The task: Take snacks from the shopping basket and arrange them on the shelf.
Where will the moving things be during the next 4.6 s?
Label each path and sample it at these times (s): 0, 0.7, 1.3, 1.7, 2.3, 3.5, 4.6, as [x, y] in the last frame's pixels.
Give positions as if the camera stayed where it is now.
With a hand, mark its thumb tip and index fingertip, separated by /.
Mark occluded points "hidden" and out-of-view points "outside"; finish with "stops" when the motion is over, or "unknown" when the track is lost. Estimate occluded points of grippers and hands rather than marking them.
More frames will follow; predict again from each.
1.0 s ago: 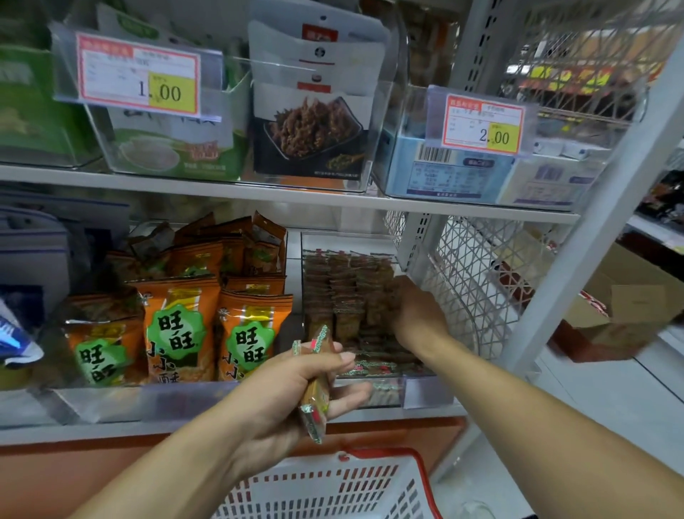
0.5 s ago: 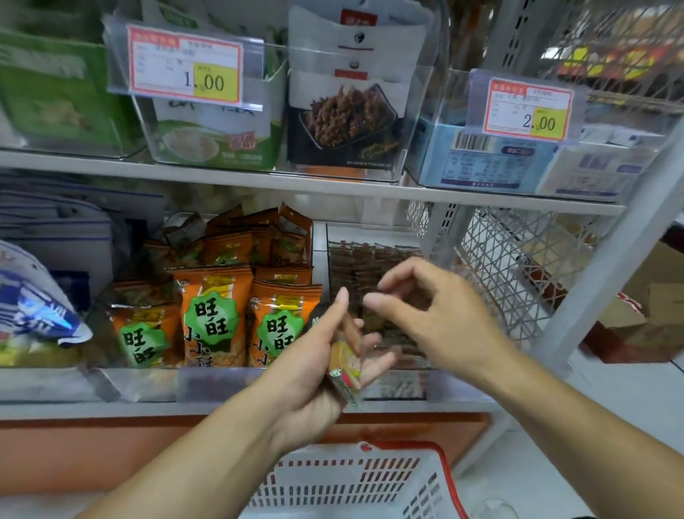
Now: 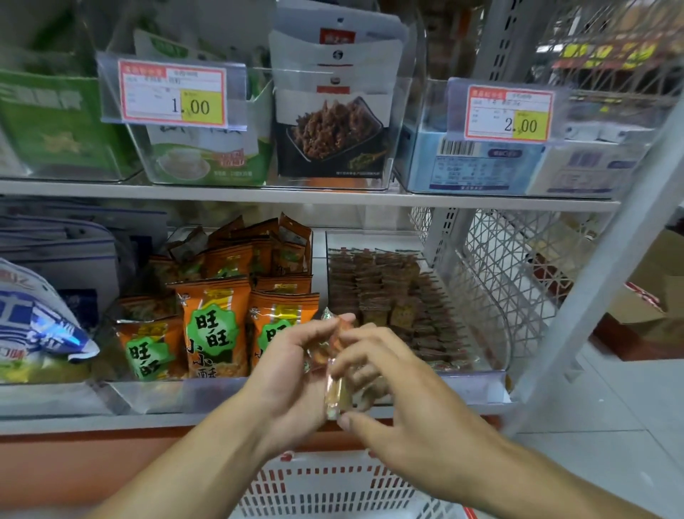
small clear-wrapped brown snack packets: [336, 380] [366, 355] [369, 346] [375, 346] [385, 369] [437, 287] [420, 285]
left hand: [342, 325]/[362, 321] [388, 399]/[365, 340] [346, 349]/[334, 340] [352, 322]/[371, 353] [319, 340]/[334, 352] [410, 366]/[402, 318] [417, 405]/[414, 344]
right hand: [336, 420]/[330, 381] [376, 358]/[366, 350] [381, 349]/[382, 340] [381, 345]/[363, 341] [391, 391]/[368, 342] [441, 301]/[436, 276] [420, 287]/[417, 258]

